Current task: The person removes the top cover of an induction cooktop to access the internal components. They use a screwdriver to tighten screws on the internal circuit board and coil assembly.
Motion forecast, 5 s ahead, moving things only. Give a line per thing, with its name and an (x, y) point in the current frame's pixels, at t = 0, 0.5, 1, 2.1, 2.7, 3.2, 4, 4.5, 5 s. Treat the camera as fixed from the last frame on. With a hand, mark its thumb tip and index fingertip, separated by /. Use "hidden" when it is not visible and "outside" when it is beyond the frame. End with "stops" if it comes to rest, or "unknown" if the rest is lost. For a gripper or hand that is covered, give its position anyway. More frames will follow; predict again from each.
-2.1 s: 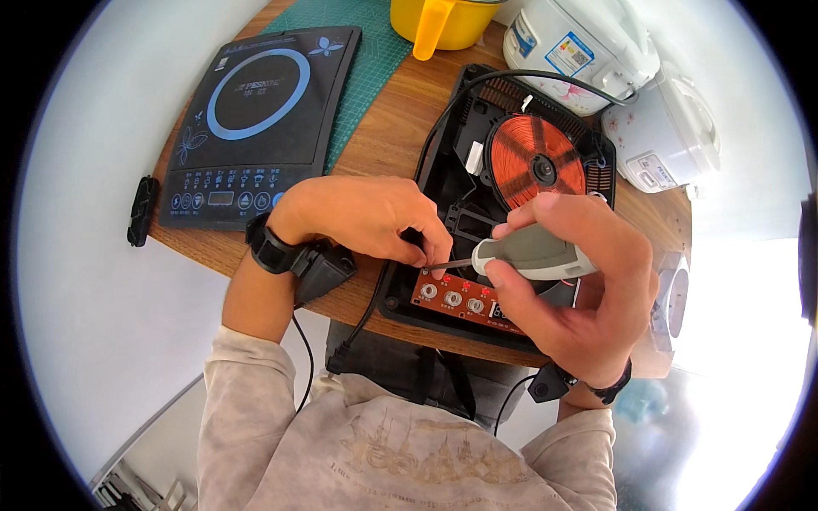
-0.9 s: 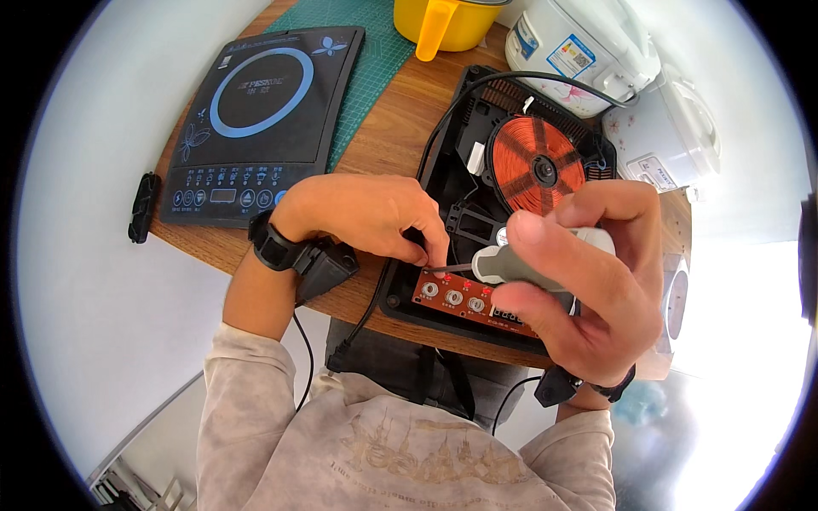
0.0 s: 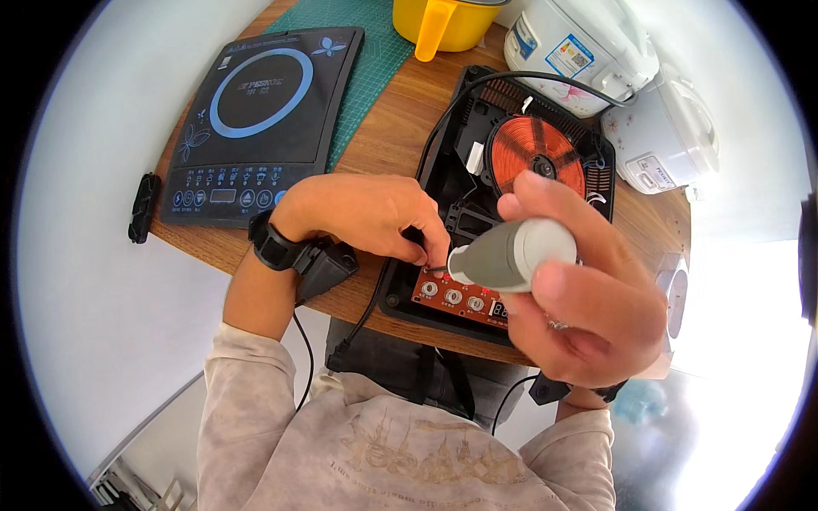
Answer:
grey and white screwdriver: (501, 258) (510, 296) (508, 281) (499, 284) (500, 279) (521, 263) (516, 270) (488, 312) (515, 293)
right hand: (490, 302)/(533, 267) (480, 343)/(538, 300) (485, 331)/(562, 278) (481, 347)/(523, 297) (489, 310)/(541, 271) (505, 280)/(549, 203) (499, 282)/(526, 239) (460, 403)/(497, 303) (511, 317)/(550, 254)

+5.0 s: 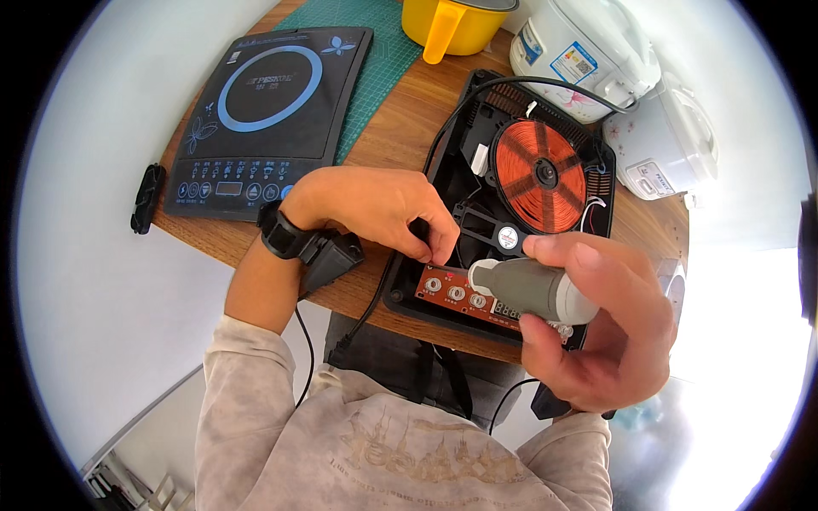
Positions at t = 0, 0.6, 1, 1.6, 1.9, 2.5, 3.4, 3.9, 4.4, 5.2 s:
grey and white screwdriver: (521, 286) (516, 283) (512, 274) (520, 250) (524, 233) (553, 233) (555, 224) (547, 246) (542, 244) (526, 265)
left hand: (425, 258)/(435, 257) (426, 264)/(435, 265) (424, 260)/(433, 258) (420, 253)/(432, 247) (417, 258)/(429, 242) (429, 298)/(419, 248) (411, 300)/(406, 252) (417, 304)/(411, 254) (412, 298)/(406, 254) (411, 295)/(411, 251)
right hand: (515, 312)/(557, 248) (507, 315)/(529, 273) (512, 303)/(540, 253) (500, 277)/(524, 208) (496, 258)/(530, 190) (536, 251)/(564, 205) (542, 245)/(565, 205) (537, 267)/(561, 228) (530, 269)/(549, 228) (527, 289)/(529, 262)

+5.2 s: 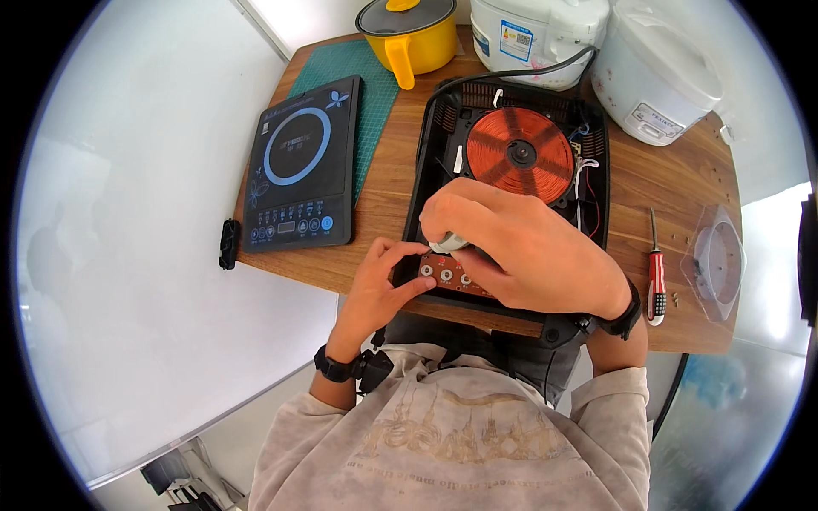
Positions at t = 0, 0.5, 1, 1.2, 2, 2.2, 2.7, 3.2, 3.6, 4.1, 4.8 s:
grey and white screwdriver: (446, 243) (445, 224) (431, 213) (430, 206) (435, 239) (453, 221) (461, 221) (463, 246) (455, 241) (447, 250) (447, 249)
left hand: (430, 283)/(423, 248) (430, 282)/(423, 247) (430, 282)/(420, 248) (430, 282)/(421, 248) (431, 280)/(417, 241) (430, 282)/(418, 246) (431, 282)/(419, 249) (431, 282)/(419, 251) (431, 281)/(417, 255) (431, 281)/(413, 273) (430, 281)/(412, 275)
right hand: (461, 261)/(438, 240) (438, 243)/(402, 187) (432, 232)/(415, 184) (435, 221)/(416, 173) (437, 249)/(410, 211) (452, 235)/(427, 192) (453, 234)/(449, 205) (444, 259)/(472, 226) (446, 265)/(447, 241) (453, 268)/(447, 236) (452, 267)/(449, 238)

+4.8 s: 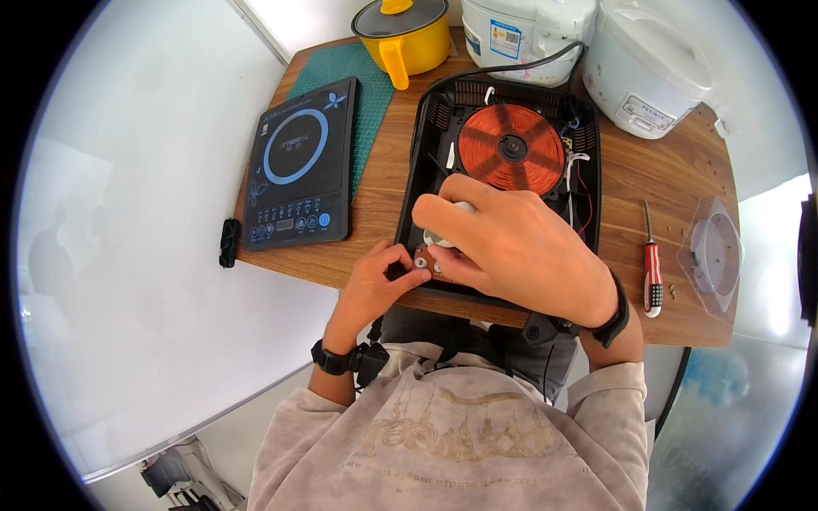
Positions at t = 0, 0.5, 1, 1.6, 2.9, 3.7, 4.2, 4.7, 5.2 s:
grey and white screwdriver: (437, 236) (439, 232) (432, 222) (413, 208) (421, 212) (418, 212) (418, 213) (426, 209) (416, 235)
left hand: (426, 275)/(408, 270) (427, 274)/(409, 269) (426, 274)/(409, 269) (426, 274)/(409, 268) (404, 241)/(409, 230) (407, 250)/(412, 240) (409, 248)/(413, 239) (410, 249)/(415, 239) (411, 246)/(417, 232)
right hand: (443, 254)/(439, 225) (444, 251)/(441, 221) (417, 245)/(402, 203) (420, 228)/(388, 179) (431, 224)/(399, 184) (426, 225)/(396, 183) (430, 226)/(394, 185) (441, 220)/(402, 177) (408, 256)/(387, 213)

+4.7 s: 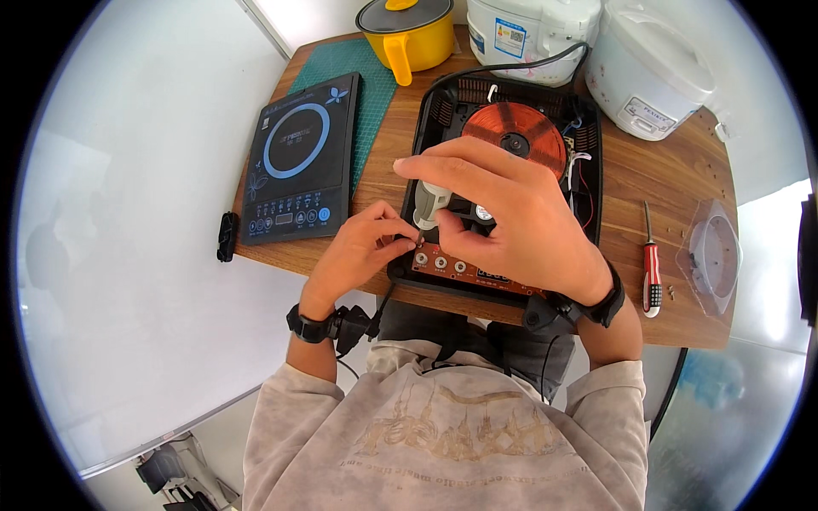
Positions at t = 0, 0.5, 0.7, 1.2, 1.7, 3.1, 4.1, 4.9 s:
grey and white screwdriver: (429, 203) (419, 228) (423, 212) (382, 188) (366, 193) (383, 223) (389, 223) (395, 233)
right hand: (444, 214)/(407, 171) (411, 250)/(391, 206) (418, 232)/(400, 192) (384, 203)/(372, 160) (368, 210)/(342, 178) (381, 243)/(346, 213) (395, 240)/(378, 208) (396, 245)/(387, 221)

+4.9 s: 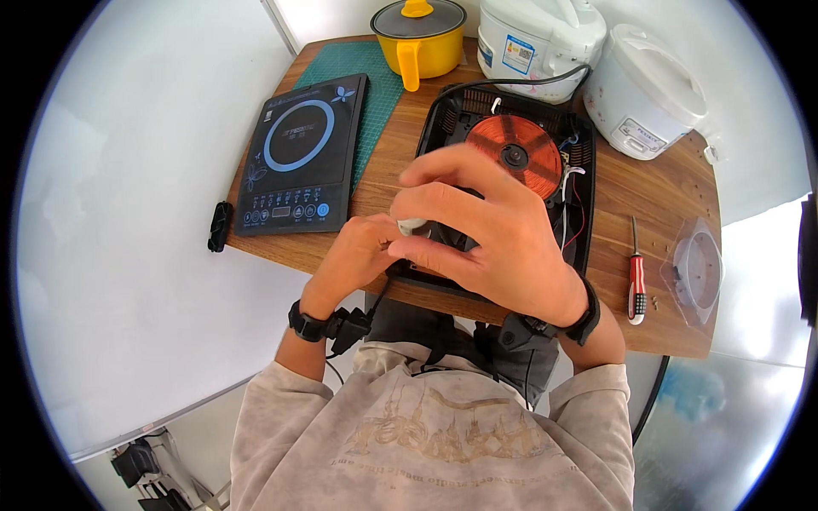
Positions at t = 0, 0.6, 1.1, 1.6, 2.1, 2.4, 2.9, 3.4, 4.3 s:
grey and white screwdriver: (410, 225) (414, 228) (418, 222) (422, 218) (504, 217) (529, 234) (601, 257) (658, 284) (594, 294)
left hand: (410, 245)/(412, 234) (418, 251)/(412, 230) (416, 259)/(412, 227) (416, 261)/(414, 217) (414, 255)/(420, 221) (413, 249)/(430, 224) (420, 242)/(423, 230) (413, 246)/(413, 232) (412, 246)/(413, 240)
right hand: (408, 237)/(405, 212) (415, 232)/(395, 215) (419, 225)/(398, 212) (406, 239)/(389, 200) (473, 234)/(487, 182) (500, 246)/(529, 202) (586, 260)/(632, 232) (653, 280)/(683, 285) (603, 297)/(619, 290)

